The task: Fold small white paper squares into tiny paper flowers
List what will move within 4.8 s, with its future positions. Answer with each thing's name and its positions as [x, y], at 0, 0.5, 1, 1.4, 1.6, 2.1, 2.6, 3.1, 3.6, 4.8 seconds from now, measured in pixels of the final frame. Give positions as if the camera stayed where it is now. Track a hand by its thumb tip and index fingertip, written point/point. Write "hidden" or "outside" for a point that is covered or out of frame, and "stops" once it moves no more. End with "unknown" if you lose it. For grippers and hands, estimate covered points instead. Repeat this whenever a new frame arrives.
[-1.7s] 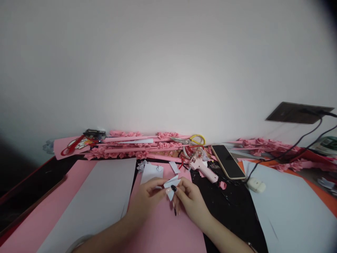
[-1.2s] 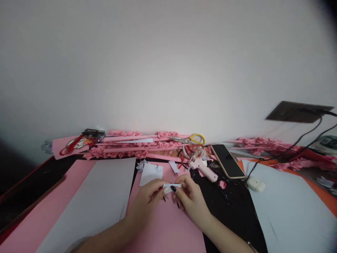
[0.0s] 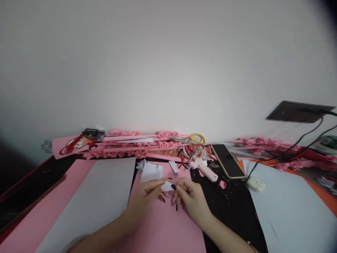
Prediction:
left hand: [164, 185]/[172, 182] [166, 185]/[169, 196] [165, 189]/[170, 189] [165, 188]/[169, 193] [165, 188]/[168, 195] [165, 188]/[171, 189] [165, 181]/[171, 180] [166, 183]/[170, 180] [165, 182]/[169, 180] [168, 192]/[172, 198]
right hand: [174, 185]/[176, 193] [173, 188]/[174, 194] [171, 189]/[171, 198] [171, 190]/[171, 199] [171, 191]/[172, 200] [174, 186]/[175, 194] [176, 183]/[176, 191] [175, 184]/[177, 184] [176, 183]/[177, 189] [172, 188]/[173, 192]

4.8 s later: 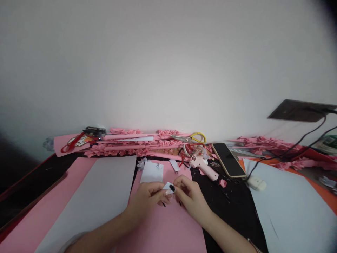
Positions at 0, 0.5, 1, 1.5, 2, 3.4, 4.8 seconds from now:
small folded white paper square: [168, 188] [170, 195] [173, 199] [171, 192] [168, 191] [172, 187] [170, 187]
left hand: [169, 190]/[172, 196] [170, 200]/[171, 208] [172, 203]/[172, 211] [171, 195]/[166, 202] [170, 190]/[170, 198] [169, 185]/[170, 190] [172, 188]/[173, 194]
right hand: [172, 186]/[174, 190] [172, 193]/[173, 199] [174, 187]/[182, 201] [175, 188]/[186, 199] [174, 189]/[181, 199] [181, 182]/[172, 180] [175, 189]/[166, 178]

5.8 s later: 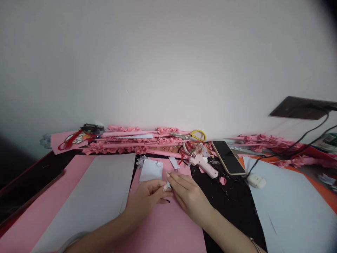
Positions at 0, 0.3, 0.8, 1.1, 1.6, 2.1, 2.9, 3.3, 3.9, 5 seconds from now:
small folded white paper square: [168, 186] [168, 187] [167, 186] [167, 185] [170, 181] [174, 190] [176, 193] [175, 196] [171, 183] [166, 179]
left hand: [172, 185]/[173, 189] [171, 187]/[175, 191] [171, 185]/[173, 192] [170, 184]/[174, 189] [168, 181]/[172, 186] [171, 189]/[176, 194] [172, 190]/[176, 194] [172, 193]/[171, 201] [171, 188]/[171, 193] [167, 180]/[169, 181]
right hand: [174, 188]/[166, 178] [173, 189]/[165, 177] [173, 192]/[164, 177] [174, 194]/[164, 177] [182, 178]/[179, 162] [173, 180]/[180, 192] [174, 181]/[179, 193] [173, 186]/[184, 195] [175, 182]/[180, 190] [179, 182]/[172, 170]

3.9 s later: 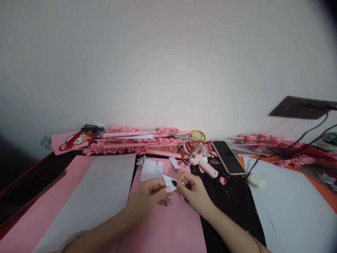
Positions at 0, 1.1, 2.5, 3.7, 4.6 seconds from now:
small folded white paper square: [171, 183] [166, 180] [164, 183] [168, 187] [170, 193]
left hand: [171, 188]/[171, 193] [167, 180]/[169, 181] [167, 180]/[170, 182] [171, 193]/[166, 183] [174, 203]/[164, 189]
right hand: [175, 182]/[180, 190] [179, 182]/[172, 170] [180, 194]/[166, 184] [170, 187]/[177, 191] [170, 195]/[174, 207]

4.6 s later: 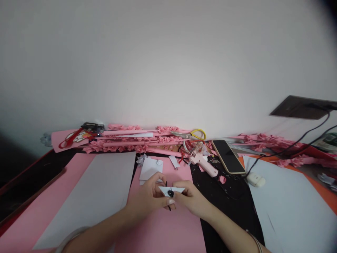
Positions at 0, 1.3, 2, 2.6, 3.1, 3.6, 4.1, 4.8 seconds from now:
small folded white paper square: [171, 191] [172, 183] [165, 186] [168, 189] [167, 190] [167, 188] [166, 183] [166, 184]
left hand: [174, 201]/[164, 187] [165, 178]/[169, 181] [172, 188]/[167, 184] [172, 189]/[170, 185] [172, 193]/[169, 188] [172, 191]/[167, 183] [171, 188]/[166, 179] [171, 187]/[168, 182]
right hand: [170, 193]/[174, 205] [175, 183]/[175, 189] [171, 184]/[177, 190] [171, 185]/[177, 187] [170, 185]/[177, 190] [171, 182]/[176, 186] [175, 177]/[177, 183] [170, 185]/[176, 188]

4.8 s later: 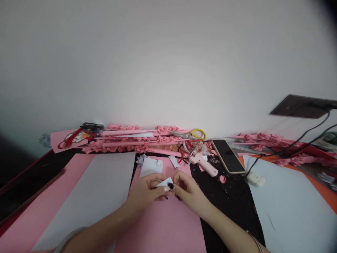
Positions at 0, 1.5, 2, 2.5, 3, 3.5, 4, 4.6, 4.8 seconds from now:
left hand: [171, 186]/[168, 182] [172, 195]/[169, 184] [173, 199]/[171, 184] [173, 197]/[171, 181] [168, 180]/[170, 187] [170, 182]/[171, 185] [167, 179]/[170, 181] [169, 183]/[171, 181] [172, 190]/[172, 186]
right hand: [169, 185]/[176, 187] [173, 182]/[179, 196] [170, 186]/[174, 199] [172, 185]/[179, 197] [172, 183]/[173, 195] [177, 182]/[169, 180] [176, 187]/[165, 181] [180, 188]/[170, 177] [176, 182]/[176, 188]

